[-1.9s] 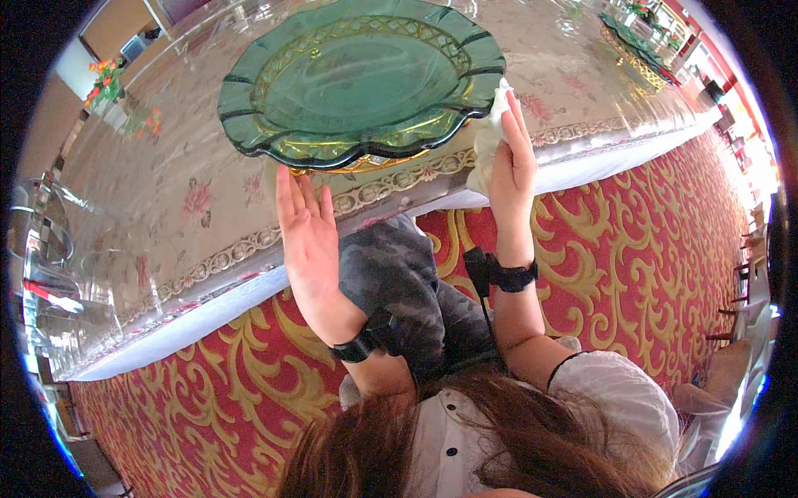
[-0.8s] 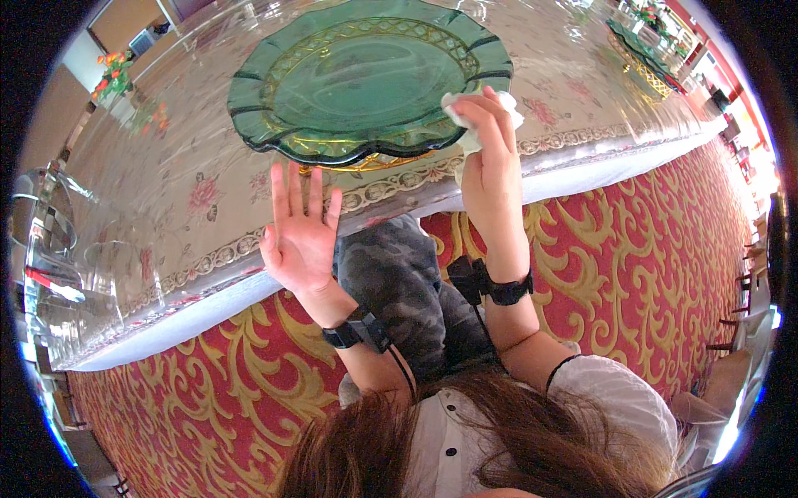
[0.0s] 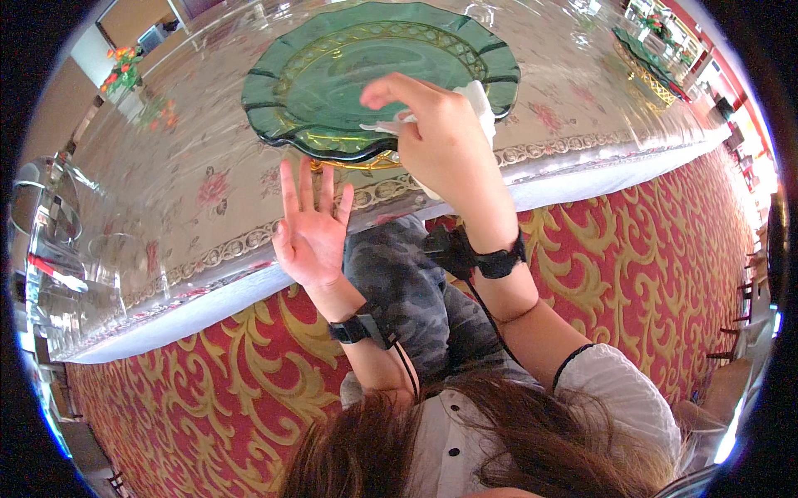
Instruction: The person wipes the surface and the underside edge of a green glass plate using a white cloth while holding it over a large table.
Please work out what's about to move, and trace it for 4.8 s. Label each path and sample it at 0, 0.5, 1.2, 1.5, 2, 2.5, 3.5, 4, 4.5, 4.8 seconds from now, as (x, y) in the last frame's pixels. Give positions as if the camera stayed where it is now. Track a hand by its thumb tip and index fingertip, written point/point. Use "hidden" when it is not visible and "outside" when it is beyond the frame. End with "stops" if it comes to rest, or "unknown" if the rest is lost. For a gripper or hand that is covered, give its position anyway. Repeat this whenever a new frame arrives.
white cloth: (474, 112) (478, 113) (433, 116) (442, 141) (399, 146) (295, 154) (488, 80) (486, 92) (523, 152) (510, 146)
right hand: (415, 123)/(370, 87) (479, 115)/(494, 100) (460, 91)/(436, 78) (441, 152)/(424, 115) (390, 165)/(385, 121) (296, 174)/(317, 150) (484, 72)/(484, 68) (497, 83)/(492, 78) (528, 134)/(524, 131) (527, 147)/(519, 139)

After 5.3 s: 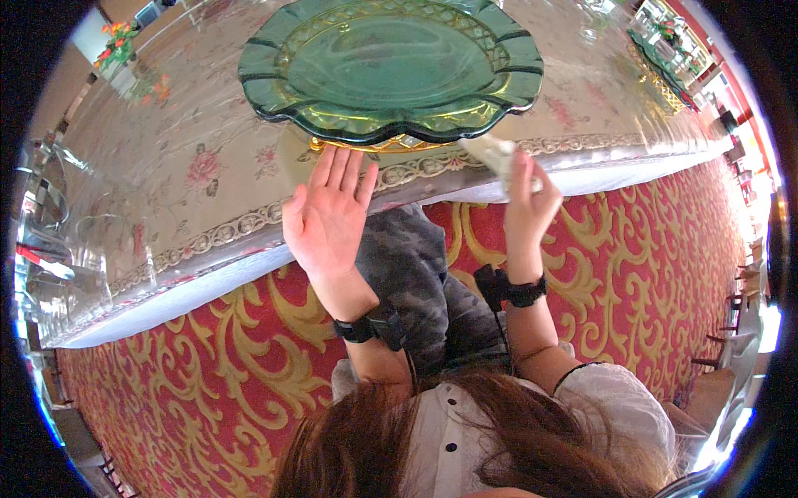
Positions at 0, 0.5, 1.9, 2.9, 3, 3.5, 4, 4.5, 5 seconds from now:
white cloth: (495, 157) (510, 150) (514, 131) (454, 157) (447, 161) (486, 148) (485, 154) (473, 155) (476, 149)
left hand: (295, 185)/(337, 139) (330, 170)/(359, 128) (331, 181)/(364, 128) stops
right hand: (523, 154)/(516, 148) (495, 149)/(501, 132) (531, 128)/(522, 122) (459, 155)/(454, 134) (455, 159)/(448, 142) (486, 151)/(484, 121) (486, 158)/(482, 133) (483, 156)/(475, 133) (485, 151)/(478, 129)

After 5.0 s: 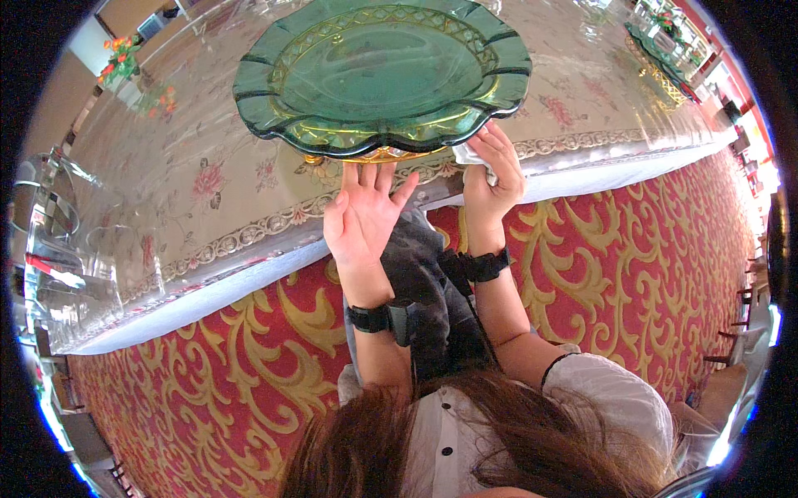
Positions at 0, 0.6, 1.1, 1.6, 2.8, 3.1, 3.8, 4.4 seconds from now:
white cloth: (469, 154) (477, 150) (475, 150) (498, 150) (483, 145) (483, 151) (447, 172) (435, 171)
left hand: (336, 196)/(360, 138) (334, 196)/(362, 140) (334, 196)/(362, 139) (334, 196)/(362, 138) (390, 175)/(404, 149) (394, 170)/(402, 138) (403, 175)/(403, 127) (408, 173)/(409, 127)
right hand: (479, 156)/(469, 134) (487, 152)/(478, 125) (486, 155)/(476, 127) (498, 159)/(494, 142) (493, 154)/(482, 126) (492, 159)/(482, 142) (459, 177)/(445, 160) (451, 174)/(431, 155)

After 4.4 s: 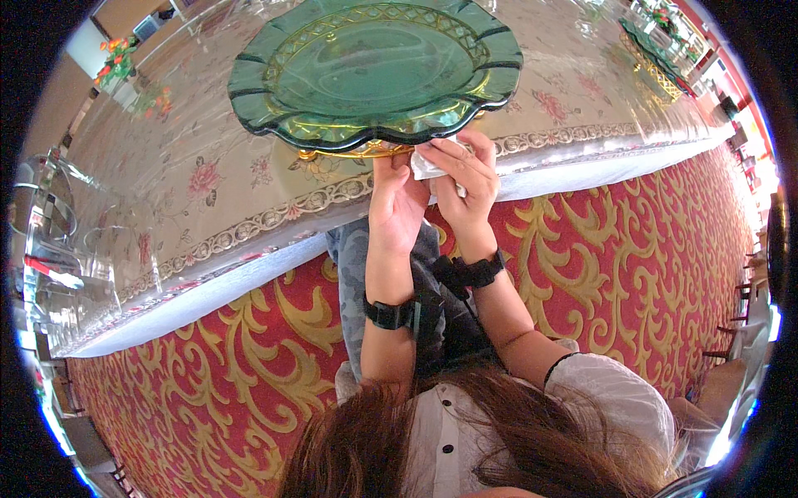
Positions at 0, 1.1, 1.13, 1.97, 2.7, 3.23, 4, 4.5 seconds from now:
white cloth: (428, 166) (452, 172) (442, 172) (475, 156) (454, 166) (441, 162) (434, 164) (460, 158)
left hand: (400, 167)/(401, 122) (396, 169)/(397, 123) (396, 169)/(398, 123) (395, 169)/(396, 124) (393, 170)/(399, 125) (394, 170)/(400, 128) (395, 170)/(395, 121) (392, 169)/(400, 139)
right hand: (444, 168)/(423, 150) (458, 170)/(444, 153) (453, 170)/(438, 152) (476, 157)/(470, 138) (451, 164)/(445, 146) (458, 168)/(443, 156) (444, 167)/(429, 144) (473, 164)/(461, 150)

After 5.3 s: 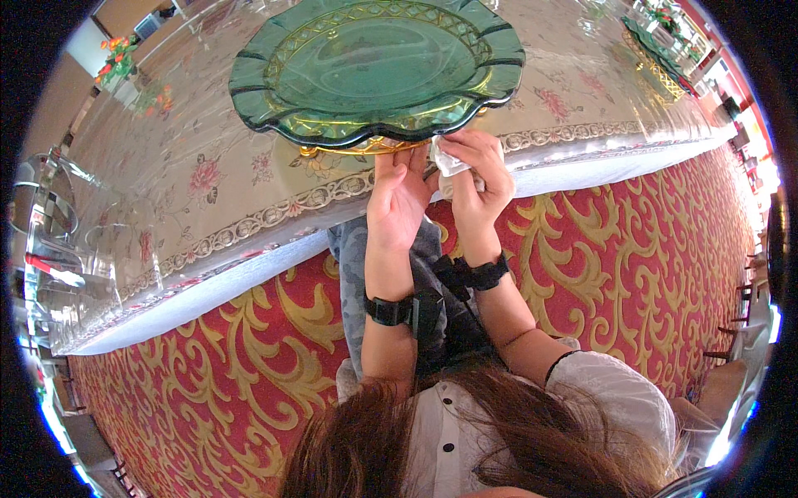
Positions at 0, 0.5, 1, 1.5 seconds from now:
white cloth: (448, 161) (432, 171) (422, 172) (494, 140)
right hand: (453, 160)/(442, 145) (442, 167)/(426, 155) (438, 171)/(418, 167) (498, 149)/(489, 128)

